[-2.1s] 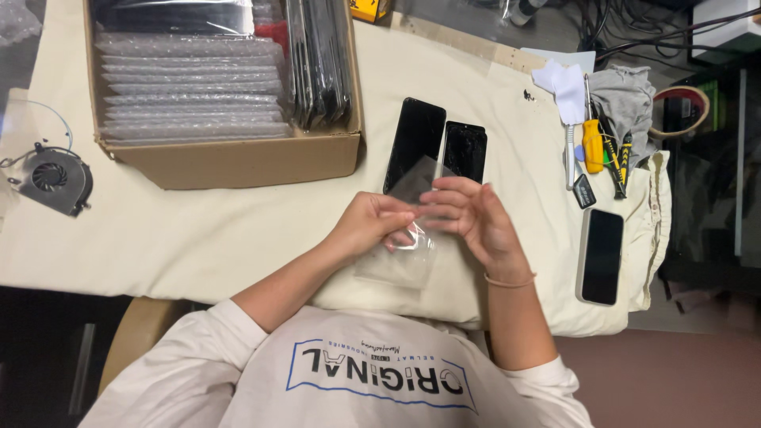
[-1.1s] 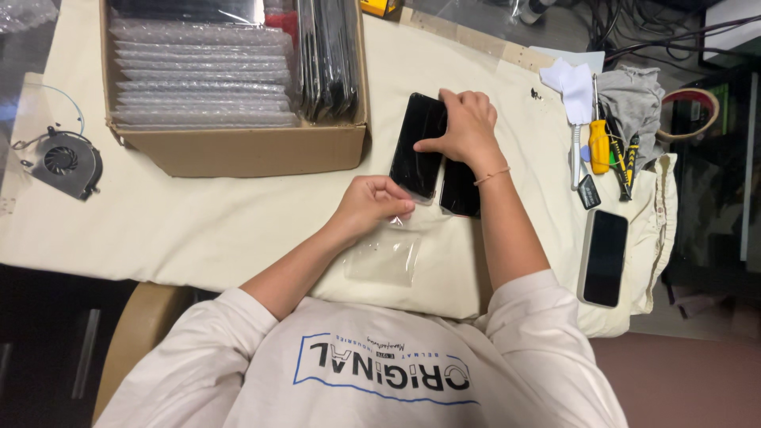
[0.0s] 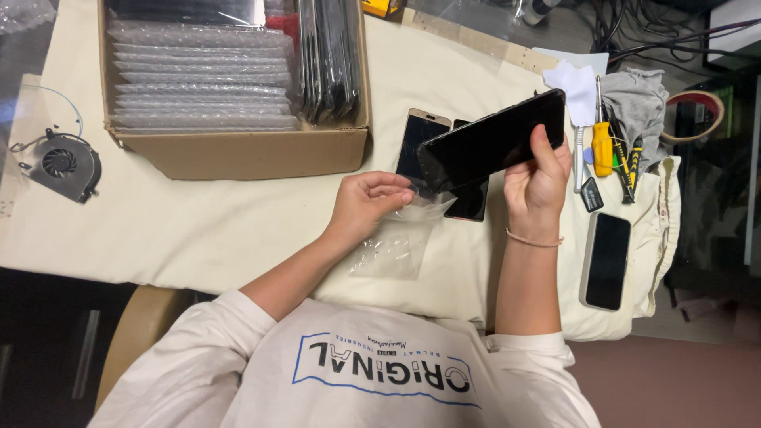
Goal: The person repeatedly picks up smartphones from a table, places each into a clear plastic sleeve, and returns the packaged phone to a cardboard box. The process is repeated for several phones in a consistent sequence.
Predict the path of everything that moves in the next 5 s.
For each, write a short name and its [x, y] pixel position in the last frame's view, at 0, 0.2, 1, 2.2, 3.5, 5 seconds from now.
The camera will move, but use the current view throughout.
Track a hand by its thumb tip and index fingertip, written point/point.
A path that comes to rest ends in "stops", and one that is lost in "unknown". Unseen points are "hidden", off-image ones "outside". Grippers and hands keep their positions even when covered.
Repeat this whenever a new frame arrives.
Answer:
black phone screen with silver back and orange cable: [491, 140] [488, 146] [461, 175] [469, 179] [429, 180] [410, 251]
clear plastic sleeve: [395, 235] [391, 235] [391, 163] [401, 152] [406, 214] [412, 227]
left hand: [411, 200]/[408, 182] [411, 200]/[409, 180] [406, 190]/[418, 184] [420, 170]/[416, 162] [429, 184]/[440, 162] [402, 230]/[360, 161]
right hand: [545, 118]/[545, 118] [542, 124]/[545, 124] [552, 207]/[519, 138] [511, 205]/[534, 160] [442, 191]/[444, 183] [447, 218]/[455, 177]

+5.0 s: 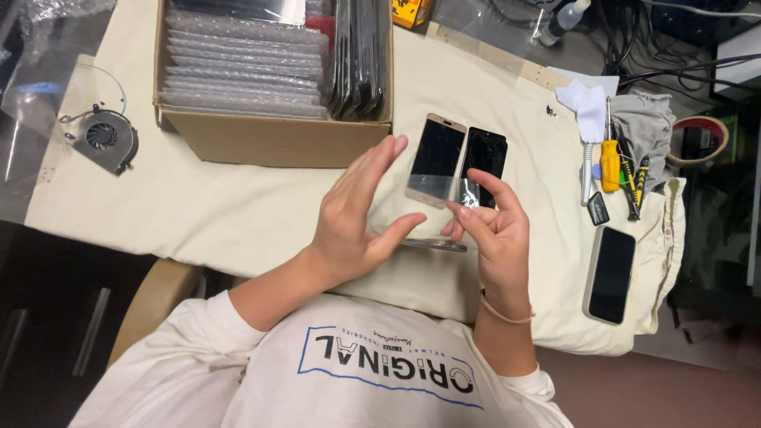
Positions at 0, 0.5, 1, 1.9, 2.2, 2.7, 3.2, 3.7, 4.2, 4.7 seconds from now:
black phone screen with silver back and orange cable: [424, 243] [429, 230] [348, 151] [255, 52] [246, 48] stops
cracked black phone screen: [484, 160] [484, 160] [484, 160] [484, 160] [484, 160] [484, 160] [484, 160] [484, 160] [490, 176] [486, 179]
clear plastic sleeve: [428, 220] [429, 230] [348, 149] [255, 53] [246, 47] stops
clear plastic sleeve: hidden hidden hidden hidden hidden [470, 13] [483, 8] [418, 195] [407, 241] [409, 236]
left hand: [424, 212]/[393, 141] [418, 233]/[427, 219] [306, 147]/[302, 135] [194, 44]/[165, 23] [339, 102]/[336, 85] [415, 162]/[417, 149] [422, 165]/[420, 147] [422, 167]/[433, 154] [419, 185]/[431, 168] [427, 177]/[435, 168]
right hand: [463, 212]/[472, 174] [428, 256]/[427, 202] [382, 161]/[391, 139] [287, 44]/[299, 23] [358, 73]/[359, 61] [456, 34]/[478, 40] [487, 9]/[482, 9] [425, 253]/[429, 262] [466, 185]/[513, 181] [489, 180]/[508, 173]

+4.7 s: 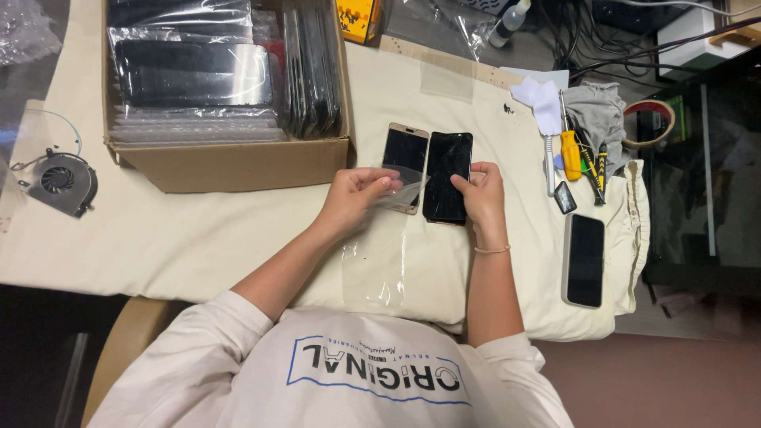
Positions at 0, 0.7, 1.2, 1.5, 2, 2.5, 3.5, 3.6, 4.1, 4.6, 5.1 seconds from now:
cracked black phone screen: [447, 177] [462, 147] [462, 147] [457, 154] [450, 155] [436, 183] [432, 196] [429, 196] [426, 192] [427, 196] [409, 173]
clear plastic sleeve: [378, 240] [375, 248] [372, 243] [372, 243] [372, 243] [387, 218] [384, 167] [383, 168] [391, 175] [397, 179] [400, 185]
left hand: [389, 181]/[397, 172] [404, 193]/[410, 177] [396, 184]/[406, 173] [398, 183]/[411, 172] [402, 193]/[406, 153] [390, 183]/[412, 173] [402, 172]/[400, 169] [403, 175]/[401, 172] [414, 202]/[433, 176] [390, 180]/[407, 157] [405, 184]/[415, 173]
right hand: [454, 178]/[471, 169] [461, 162]/[478, 143] [462, 164]/[477, 146] [456, 167]/[475, 145] [451, 167]/[471, 146] [470, 204]/[472, 149] [469, 211]/[481, 165] [465, 211]/[477, 164] [464, 206]/[476, 168] [461, 209]/[471, 164] [442, 209]/[457, 150]

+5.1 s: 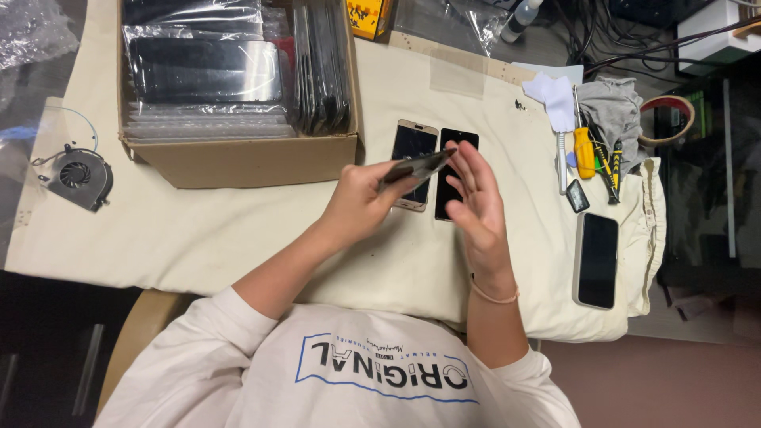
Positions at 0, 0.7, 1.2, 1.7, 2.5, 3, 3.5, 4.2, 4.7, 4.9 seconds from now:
cracked black phone screen: [416, 169] [402, 195] [404, 212] [403, 221] [386, 247] [394, 236] [401, 228] [381, 201] [227, 97] [215, 99]
clear plastic sleeve: [407, 181] [398, 226] [394, 237] [404, 230] [407, 245] [438, 224] [399, 216] [381, 201] [228, 97] [216, 100]
left hand: [412, 180]/[422, 169] [415, 200]/[425, 182] [405, 218]/[416, 205] [412, 247]/[418, 177] [389, 262]/[399, 223] [420, 293]/[443, 263] [366, 191]/[335, 131] [359, 183]/[359, 172] [165, 74]/[156, 81] [150, 81]/[133, 71]
right hand: [449, 206]/[465, 146] [423, 204]/[432, 195] [427, 215]/[429, 208] [465, 205]/[464, 210] [426, 243]/[429, 245] [430, 212]/[433, 183] [422, 210]/[424, 178] [384, 221]/[390, 209] [243, 84]/[248, 81] [224, 91]/[235, 79]

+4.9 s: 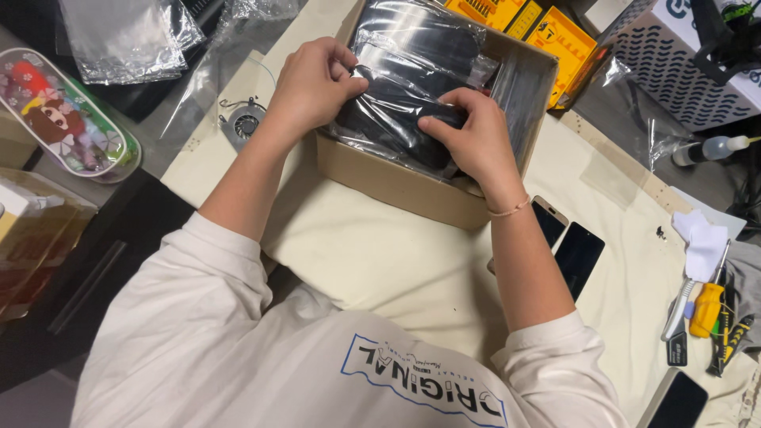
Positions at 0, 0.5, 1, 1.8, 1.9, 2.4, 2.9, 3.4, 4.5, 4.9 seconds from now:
cracked black phone screen: [398, 117] [409, 130] [424, 144] stops
black phone screen with reddish bottom edge: [577, 259] [577, 259] [577, 259] [577, 259] [577, 259] [572, 274] [697, 290] [639, 279] [586, 307] [584, 311]
clear plastic sleeve: [398, 117] [409, 130] [425, 144] stops
clear plastic sleeve: [627, 155] [627, 155] [626, 163] [519, 296] [498, 310] [501, 305] [497, 308] [503, 312] [534, 282] [561, 315]
left hand: [362, 85]/[353, 71] [387, 103]/[375, 68] [526, 293]/[537, 277] [519, 255]/[531, 259] [519, 264]/[531, 266] [537, 266]/[548, 267] [537, 281]/[546, 271] [543, 280]/[551, 270] [566, 315]/[588, 313] [561, 292]/[580, 282]
right hand: [420, 121]/[433, 113] [438, 117]/[456, 97] [598, 194]/[616, 178] [498, 331]/[496, 323] [467, 367]/[460, 336] [545, 284]/[580, 296] [666, 301]/[674, 301] [614, 291]/[623, 291] [617, 343]/[623, 308] [561, 312]/[584, 292]

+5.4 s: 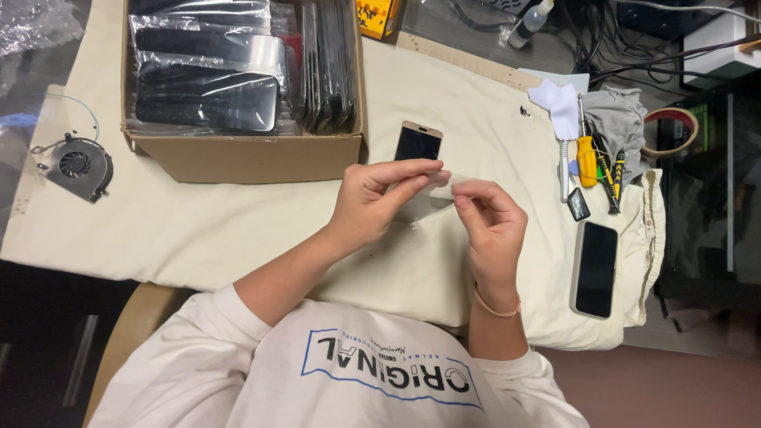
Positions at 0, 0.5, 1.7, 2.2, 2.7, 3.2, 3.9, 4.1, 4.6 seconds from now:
black phone screen with reddish bottom edge: [422, 204] [428, 213] [424, 210] [329, 56] [324, 55] stops
clear plastic sleeve: [422, 202] [437, 199] [426, 210] [328, 53] [322, 52] stops
clear plastic sleeve: [458, 26] [458, 26] [458, 26] [458, 26] [458, 26] [437, 14] [407, 171] [389, 234] [380, 253]
left hand: [427, 180]/[440, 165] [429, 213]/[419, 136] [409, 211]/[413, 201] [321, 15]/[299, 7] [312, 22]/outside [371, 158]/[365, 129] [373, 126]/[409, 153] [415, 183]/[416, 167] [384, 220]/[376, 182]
right hand: [455, 195]/[455, 191] [435, 211]/[437, 203] [418, 224]/[419, 213] [356, 31]/[374, 39] [336, 29]/[357, 25] [413, 2]/[430, 14] [408, 217]/[412, 225] [397, 262]/[412, 276] [394, 259]/[393, 213]

